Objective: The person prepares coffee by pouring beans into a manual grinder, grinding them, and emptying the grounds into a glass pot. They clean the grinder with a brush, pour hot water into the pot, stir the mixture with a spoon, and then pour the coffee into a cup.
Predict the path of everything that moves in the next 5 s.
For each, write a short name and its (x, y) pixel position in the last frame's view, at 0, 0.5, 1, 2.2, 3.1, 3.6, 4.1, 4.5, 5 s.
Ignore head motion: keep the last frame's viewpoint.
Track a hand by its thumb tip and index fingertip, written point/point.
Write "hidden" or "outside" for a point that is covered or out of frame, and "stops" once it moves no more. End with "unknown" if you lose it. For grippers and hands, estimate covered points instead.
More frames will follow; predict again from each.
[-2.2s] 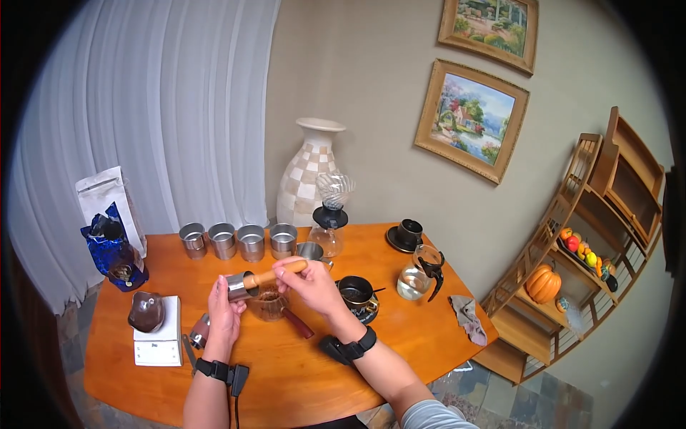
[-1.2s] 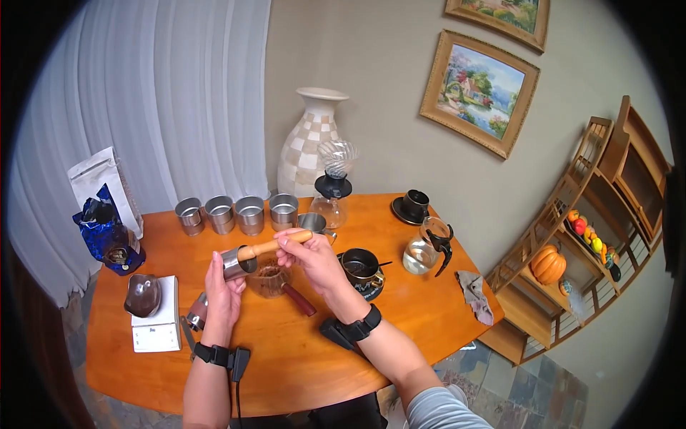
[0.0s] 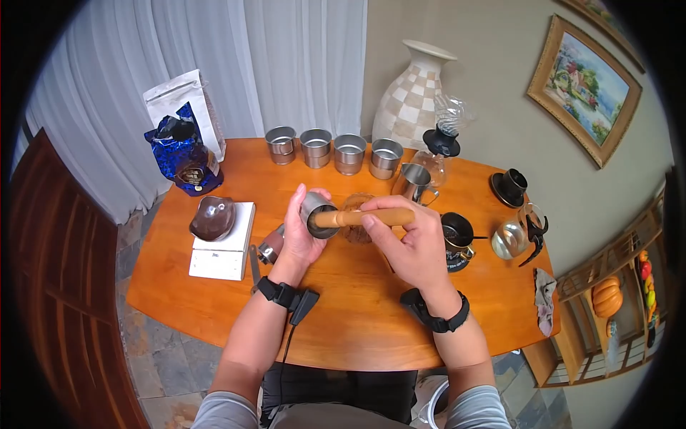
wooden-handled brush: (362, 218) (360, 219) (371, 209) (445, 158) (436, 176) stops
steel grinder catch cup: (318, 214) (319, 213) (330, 202) (327, 195) (318, 192) (308, 188) (296, 184) (285, 180) (229, 194)
left hand: (296, 183)/(323, 196) (296, 185)/(322, 196) (302, 183)/(324, 189) (301, 181)/(320, 184) (293, 180)/(314, 186) unknown
right hand: (364, 222)/(368, 213) (356, 231)/(362, 215) (366, 212)/(370, 204) (436, 155)/(446, 162) outside/(249, 416) unknown

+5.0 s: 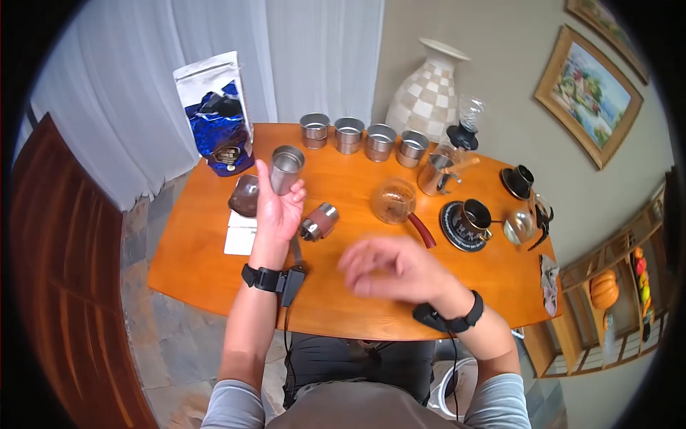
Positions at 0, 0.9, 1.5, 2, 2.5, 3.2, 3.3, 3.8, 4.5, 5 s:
steel grinder catch cup: (285, 169) (278, 177) (282, 179) (288, 180) (294, 181) (300, 184) (303, 186) (306, 192) (307, 195) (299, 194)
steel grinder body with brown band: (319, 222) (309, 226) (314, 225) (344, 179) (344, 179) (342, 179) (341, 179) (336, 187) (333, 193) (323, 200)
left hand: (257, 161)/(286, 164) (248, 168)/(274, 173) (254, 169)/(280, 174) (261, 168)/(284, 175) (272, 169)/(294, 175) (277, 169)/(299, 177) (280, 170)/(301, 178) (296, 173)/(306, 181) (295, 174)/(306, 181) (287, 176)/(294, 178)
right hand: (356, 293)/(341, 268) (325, 226)/(306, 202) (325, 233)/(315, 217) (345, 180)/(338, 175) (347, 174)/(341, 163) (330, 204)/(346, 161) (330, 203)/(344, 160) (336, 212)/(337, 170) (330, 217)/(335, 177) (334, 211)/(318, 183)

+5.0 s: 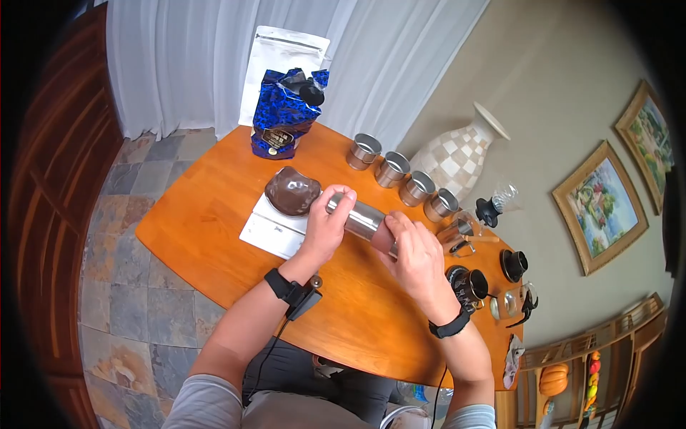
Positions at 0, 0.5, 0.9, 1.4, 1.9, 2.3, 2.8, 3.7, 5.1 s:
steel grinder catch cup: (354, 216) (353, 214) (356, 215) (356, 216) (355, 217) (357, 218) (363, 220) (361, 239) (363, 245)
steel grinder body with brown band: (385, 235) (381, 234) (403, 231) (395, 234) (394, 235) (392, 232) (400, 233) (385, 264) (385, 272)
left hand: (350, 193)/(353, 198) (343, 187)/(349, 194) (347, 190)/(352, 198) (349, 190)/(355, 199) (350, 192)/(354, 198) (357, 197)/(357, 203) (365, 201)/(365, 210) (366, 211)/(367, 226) (366, 221)/(368, 231)
right hand: (385, 246)/(390, 219) (387, 244)/(388, 226) (386, 247)/(409, 218) (410, 211)/(387, 225) (391, 230)/(383, 231) (382, 235)/(386, 233) (393, 233)/(400, 224) (387, 250)/(385, 247) (364, 282)/(384, 253)

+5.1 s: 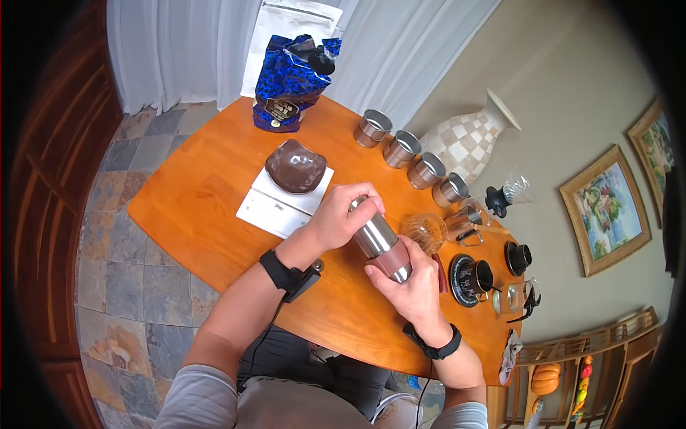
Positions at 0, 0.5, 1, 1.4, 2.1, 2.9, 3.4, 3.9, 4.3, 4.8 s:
steel grinder catch cup: (371, 228) (372, 226) (376, 222) (376, 221) (380, 239) (381, 242) (383, 232) (357, 225) stops
steel grinder body with brown band: (393, 260) (396, 255) (411, 242) (420, 207) (410, 211) (410, 212) (407, 207) (378, 203) (368, 203) (368, 206)
left hand: (376, 202)/(377, 213) (378, 200)/(378, 211) (386, 196)/(383, 212) (393, 222)/(394, 228) (398, 260)/(397, 248) (395, 265)/(400, 254) (405, 252)/(401, 234) (346, 157)/(366, 173) (340, 154)/(358, 169) (342, 154)/(352, 163)
right hand: (370, 270)/(394, 239) (374, 267)/(396, 240) (401, 241)/(404, 226) (428, 188)/(420, 192) (407, 190)/(415, 183) (406, 194)/(415, 182) (407, 190)/(418, 178) (358, 200)/(380, 180) (347, 205)/(375, 180) (434, 246)/(423, 228)

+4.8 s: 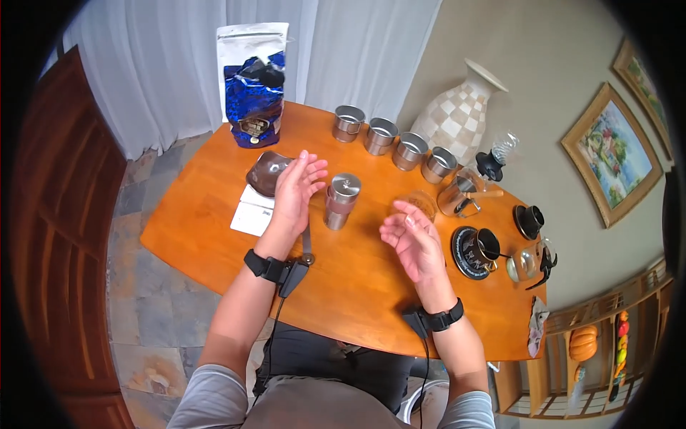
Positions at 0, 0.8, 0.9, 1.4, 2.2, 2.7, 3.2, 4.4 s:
glass water kettle with black handle: (528, 263) (528, 263) (528, 263) (528, 263) (531, 264) (545, 271) (524, 239) (466, 209)
left hand: (301, 152)/(316, 158) (334, 280)/(339, 268) (328, 277)/(333, 268) (386, 290)/(387, 272) (416, 221)/(416, 225) (416, 228)/(416, 231) (410, 214)/(414, 226) unknown
right hand: (408, 218)/(396, 204) (412, 244)/(397, 240) (414, 245)/(398, 241) (554, 267)/(551, 259) (559, 269)/(542, 277) (578, 271)/(567, 278) (564, 222)/(553, 229) (482, 177)/(490, 199)

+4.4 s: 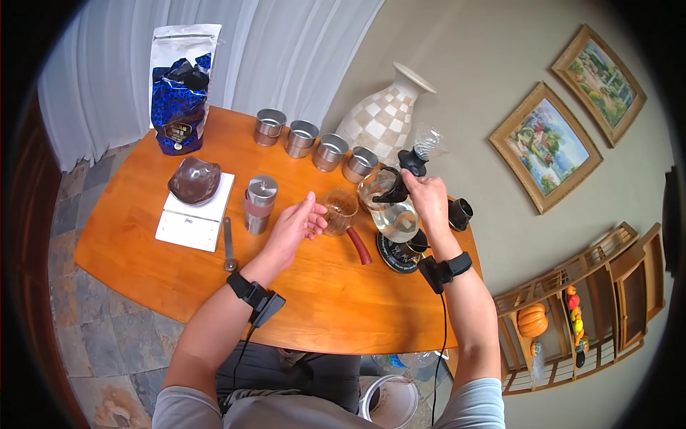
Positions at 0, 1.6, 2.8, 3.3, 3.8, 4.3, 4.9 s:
glass water kettle with black handle: (388, 205) (386, 206) (453, 211) (487, 252) (452, 208) (398, 198) (384, 201)
right hand: (402, 171)/(412, 193) (391, 173)/(402, 191) (495, 196)/(485, 205) (521, 245)/(513, 247) (480, 188)/(474, 205) (416, 168)/(425, 197) (391, 170)/(405, 191)

